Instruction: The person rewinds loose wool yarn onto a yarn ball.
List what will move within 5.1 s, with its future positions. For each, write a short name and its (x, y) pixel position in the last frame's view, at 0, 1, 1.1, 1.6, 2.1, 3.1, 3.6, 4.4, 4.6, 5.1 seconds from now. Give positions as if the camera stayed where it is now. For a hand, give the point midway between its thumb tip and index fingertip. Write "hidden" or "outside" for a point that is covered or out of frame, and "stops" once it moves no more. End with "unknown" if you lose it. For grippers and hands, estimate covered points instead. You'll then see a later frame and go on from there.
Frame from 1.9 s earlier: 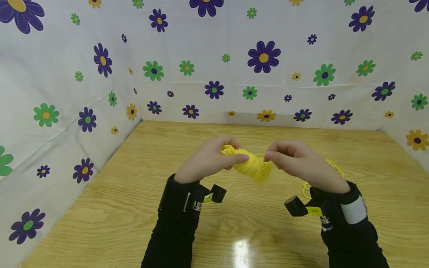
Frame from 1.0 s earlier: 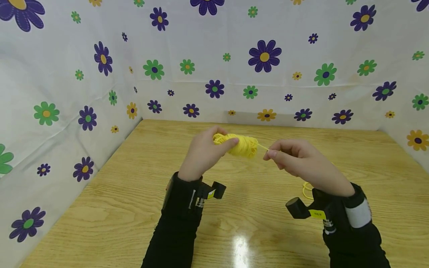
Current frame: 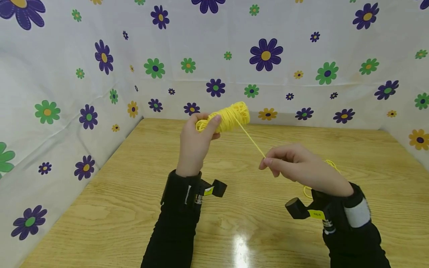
yellow yarn ball: (226, 118) (255, 147) (258, 155) (253, 172) (248, 166) (242, 143) (233, 125) (257, 146) (261, 161) (255, 173)
left hand: (209, 118) (235, 139) (238, 145) (240, 159) (236, 155) (226, 135) (217, 122) (236, 139) (241, 149) (241, 160)
right hand: (254, 163) (253, 161) (255, 162) (258, 161) (260, 156) (261, 154) (255, 159) (249, 163) (253, 165) (256, 164)

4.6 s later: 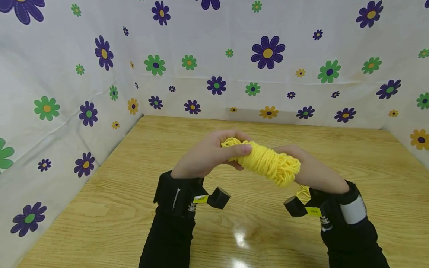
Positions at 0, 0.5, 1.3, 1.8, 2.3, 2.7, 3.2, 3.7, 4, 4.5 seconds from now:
yellow yarn ball: (263, 160) (256, 172) (245, 148) (239, 130) (244, 124) (254, 136) (259, 169) (253, 167) (249, 158) (245, 147)
left hand: (243, 148) (243, 159) (230, 140) (224, 126) (226, 122) (234, 131) (243, 154) (241, 154) (235, 148) (230, 138)
right hand: (254, 164) (257, 163) (261, 155) (256, 158) (250, 166) (249, 162) (254, 167) (261, 160) (263, 156) (264, 153)

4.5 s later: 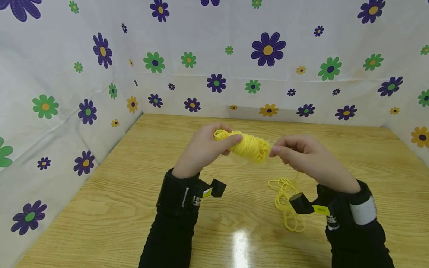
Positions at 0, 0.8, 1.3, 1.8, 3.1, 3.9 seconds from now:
yellow yarn ball: (245, 145) (238, 120) (248, 121) (262, 157) (247, 153) (242, 126)
left hand: (229, 136) (221, 117) (228, 120) (242, 145) (236, 146) (226, 123)
right hand: (263, 151) (253, 160) (247, 165) unknown

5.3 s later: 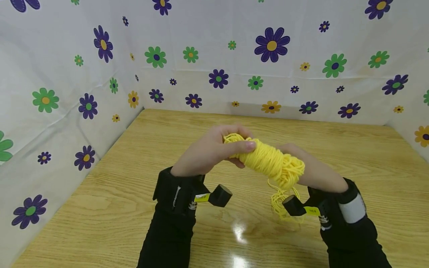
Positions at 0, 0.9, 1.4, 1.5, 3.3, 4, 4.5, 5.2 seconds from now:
yellow yarn ball: (266, 159) (255, 167) (250, 152) (249, 147) (265, 157) (259, 166) (255, 155) (247, 133)
left hand: (246, 146) (244, 155) (238, 143) (236, 139) (245, 145) (246, 153) (241, 145) (231, 126)
right hand: (255, 166) (261, 156) (264, 150) (263, 150) (252, 165) (263, 154) (266, 148) (261, 150)

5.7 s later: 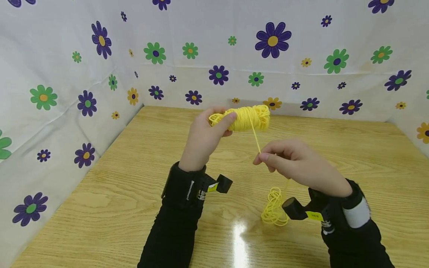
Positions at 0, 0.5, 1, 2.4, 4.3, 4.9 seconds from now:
yellow yarn ball: (242, 119) (252, 120) (266, 154) (252, 151) (266, 146) (263, 167)
left hand: (225, 114) (231, 117) (246, 142) (239, 142) (244, 136) (247, 152)
right hand: (250, 158) (243, 165) (255, 161) (262, 149) (251, 157) (254, 161)

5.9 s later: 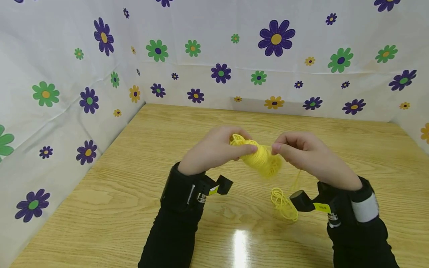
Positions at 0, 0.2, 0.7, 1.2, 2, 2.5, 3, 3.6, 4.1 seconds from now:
yellow yarn ball: (258, 156) (255, 148) (250, 126) (256, 120) (269, 147) (267, 171) (260, 166) (252, 148) (245, 124)
left hand: (245, 146) (242, 138) (235, 120) (237, 116) (247, 135) (251, 155) (247, 153) (238, 137) (228, 118)
right hand: (264, 150) (265, 148) (258, 152) (251, 158) unknown

